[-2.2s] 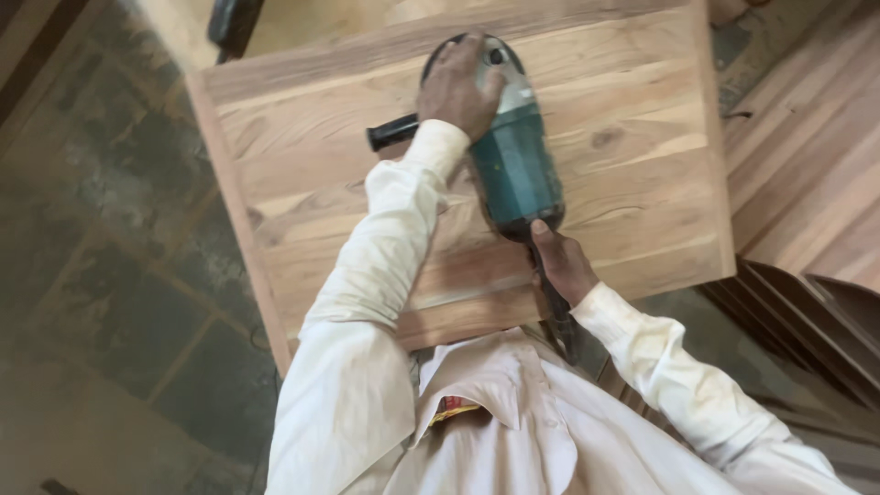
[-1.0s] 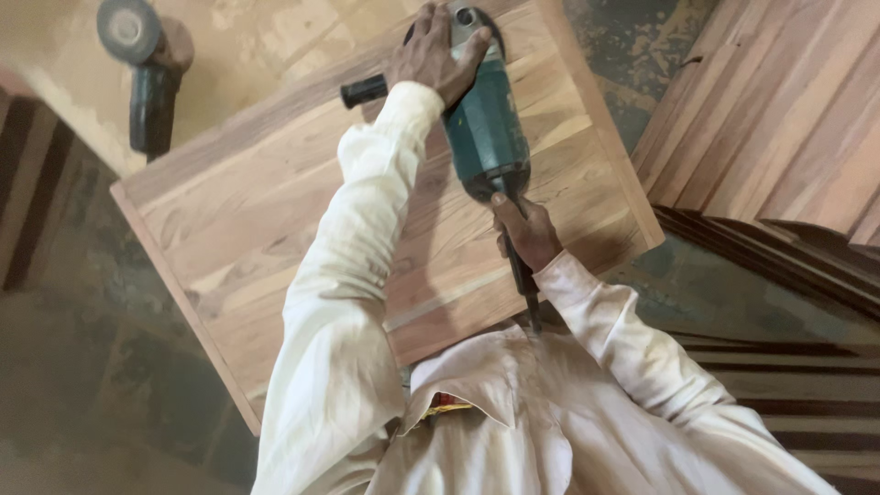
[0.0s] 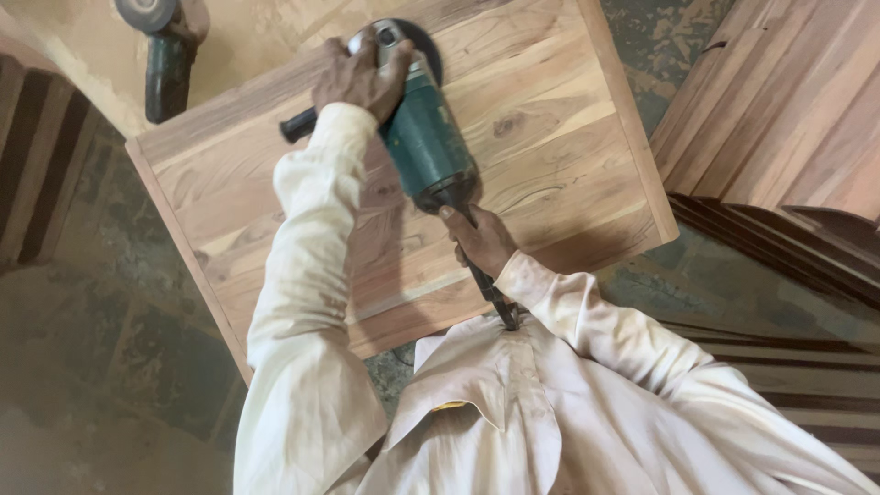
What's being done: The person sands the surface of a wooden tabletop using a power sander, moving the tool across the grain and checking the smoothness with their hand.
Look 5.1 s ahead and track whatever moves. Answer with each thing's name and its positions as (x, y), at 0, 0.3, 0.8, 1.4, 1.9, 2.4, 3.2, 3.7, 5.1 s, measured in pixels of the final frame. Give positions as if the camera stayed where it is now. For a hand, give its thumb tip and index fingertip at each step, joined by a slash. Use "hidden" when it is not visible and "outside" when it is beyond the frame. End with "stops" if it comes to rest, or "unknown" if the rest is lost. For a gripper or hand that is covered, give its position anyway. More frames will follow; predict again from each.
teal power sander with black disc: (419, 131) (366, 183) (489, 134) (682, 137) (546, 220) (346, 296) (540, 284) (646, 298) (353, 425)
left hand: (405, 49)/(368, 25) (318, 116)/(278, 111) (453, 67)/(386, 61) (688, 54)/(634, 13) (556, 147)/(501, 107) (293, 251)/(244, 252) (507, 211)/(443, 202) (654, 194)/(605, 155) (334, 414)/(309, 398)
right hand: (447, 210)/(454, 230) (414, 240)/(431, 254) (551, 195)/(551, 216) (686, 214)/(663, 238) (581, 278)/(568, 289) (406, 322)/(439, 332) (610, 290)/(625, 310) (694, 312)/(674, 323) (452, 403)/(470, 404)

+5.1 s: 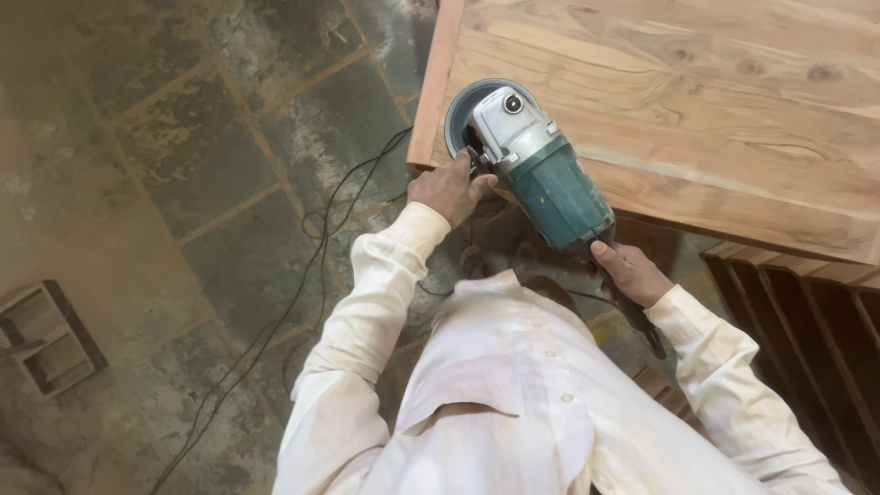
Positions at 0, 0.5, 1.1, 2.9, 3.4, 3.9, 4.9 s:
teal power sander with black disc: (546, 182) (609, 211) (364, 303) hidden hidden outside outside
left hand: (494, 180)/(462, 160) (517, 240)/(511, 235) (378, 350)/(371, 352) unknown
right hand: (599, 244)/(589, 267) (614, 273)/(614, 266) (579, 140)/(589, 100) (554, 7)/outside (523, 90)/(569, 61) (573, 73)/(578, 68) (583, 78)/(590, 66)

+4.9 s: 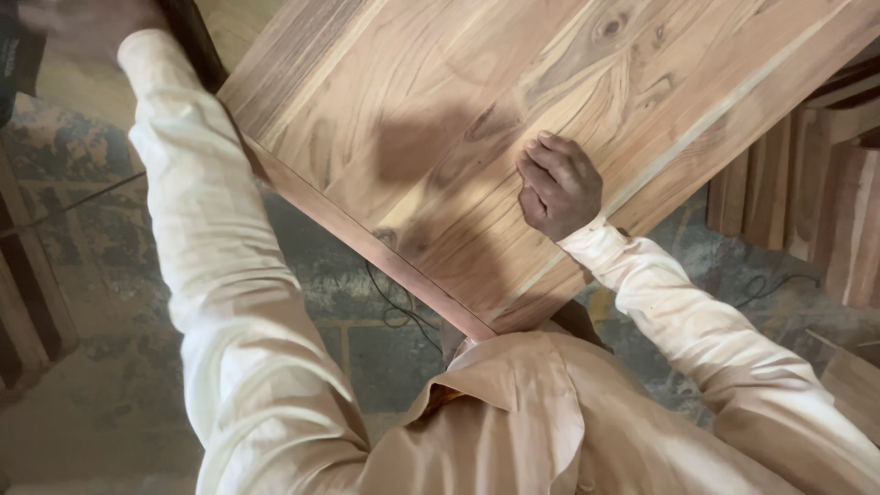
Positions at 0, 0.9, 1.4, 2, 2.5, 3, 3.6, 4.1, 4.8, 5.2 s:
teal power sander with black disc: (14, 58) (172, 276) (442, 449) outside (609, 355) (602, 227) (649, 80) (596, 29) (550, 27) outside
left hand: (105, 11)/(24, 22) (230, 281)/(225, 296) (463, 444)/(461, 443) outside (552, 445)/(526, 415) (516, 335)/(482, 306) (521, 200)/(499, 185) (467, 163)/(447, 156) (448, 155)/(430, 151) outside
right hand: (533, 172)/(527, 160) (510, 201)/(499, 177) (491, 265)/(466, 232) (598, 378)/(542, 359) (625, 321)/(590, 285) (638, 236)/(614, 210) (717, 107)/(715, 109) (684, 67)/(683, 66) (677, 44)/(640, 24) outside

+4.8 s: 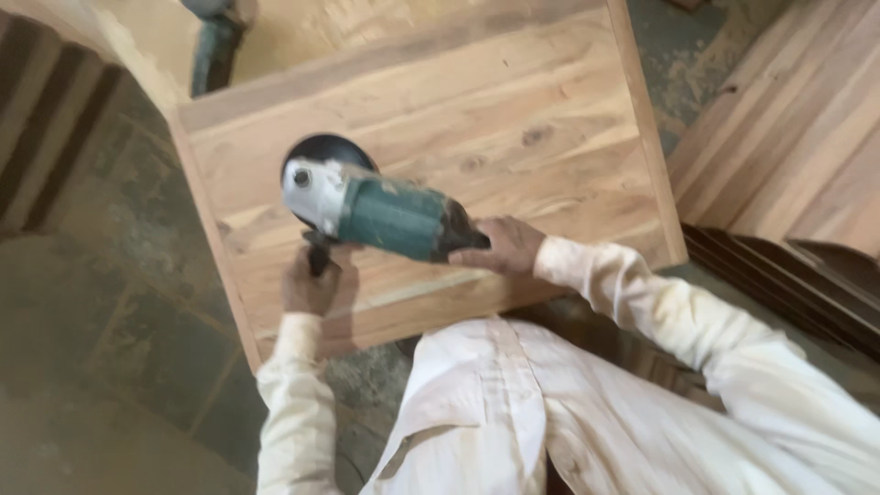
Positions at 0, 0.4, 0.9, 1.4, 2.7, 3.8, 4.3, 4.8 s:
teal power sander with black disc: (378, 213) (458, 137) (569, 77) (529, 94) (518, 89) (273, 169) (395, 129) (572, 109)
left hand: (330, 254)/(320, 245) (409, 124)/(383, 98) (590, 16)/outside (540, 27)/outside unknown
right hand: (456, 264)/(468, 244) (495, 217)/(504, 234) (557, 163)/(550, 193) (527, 184)/(524, 206) (519, 172)/(508, 197) (325, 214)/(353, 236) (452, 157)/(482, 191) (626, 150)/(628, 190)

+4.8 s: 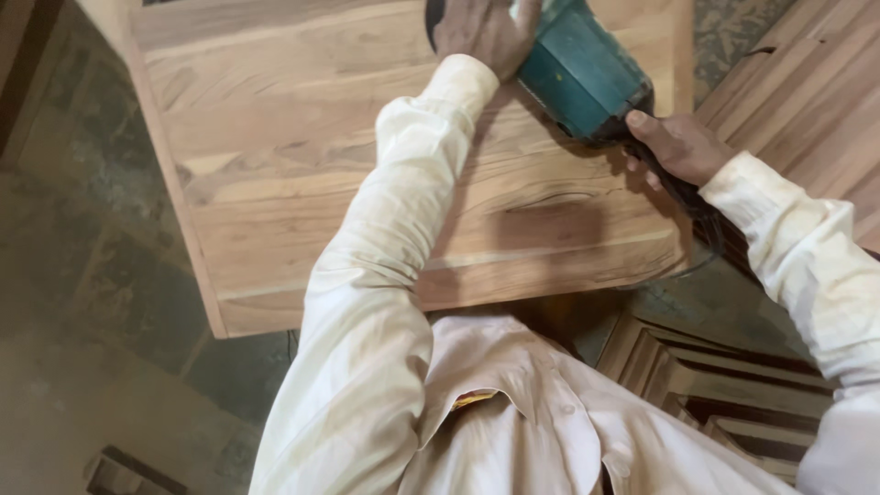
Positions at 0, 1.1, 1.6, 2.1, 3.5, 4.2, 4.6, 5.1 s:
teal power sander with black disc: (573, 66) (561, 122) (335, 125) (286, 146) (650, 131) (495, 146) (341, 155) (299, 178)
right hand: (633, 115)/(630, 161) (602, 190)/(589, 222) (402, 165)/(431, 198) (359, 168)/(402, 195) (698, 195)/(671, 228) (548, 204)/(543, 231) (409, 189)/(440, 218) (379, 194)/(421, 216)

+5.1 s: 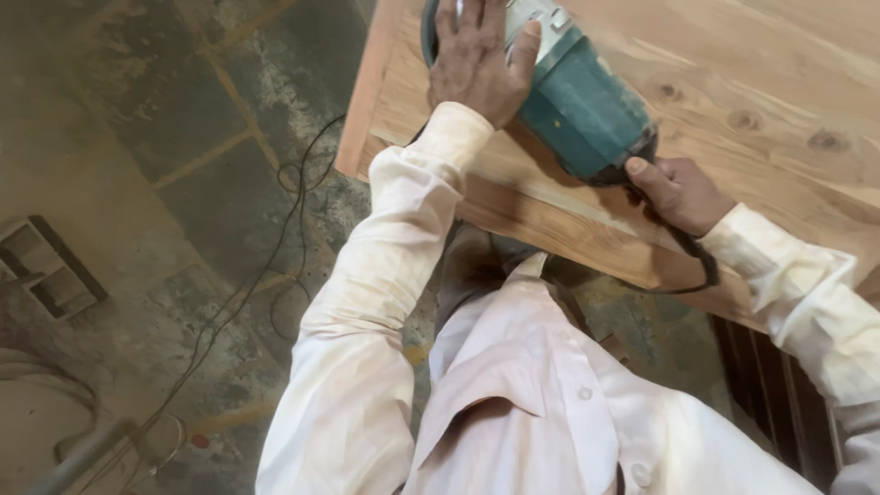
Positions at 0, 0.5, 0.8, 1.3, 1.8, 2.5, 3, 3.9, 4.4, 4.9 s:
teal power sander with black disc: (575, 99) (673, 126) (733, 149) (846, 219) (805, 273) (563, 129) (681, 137) (843, 245) (858, 311) (737, 217)
left hand: (534, 26)/outside (651, 56)/outside (727, 81)/(712, 20) outside (878, 226)/outside (540, 55)/outside (661, 65)/(637, 2) outside outside (779, 154)/(797, 82)
right hand: (630, 161)/(641, 203) (721, 194)/(722, 234) (772, 219)/(766, 260) (861, 299)/(806, 314) (788, 347)/(730, 349) (612, 199)/(613, 239) (722, 212)/(712, 248) (853, 316)/(806, 335) (845, 386)/(780, 380) (750, 289)/(704, 308)

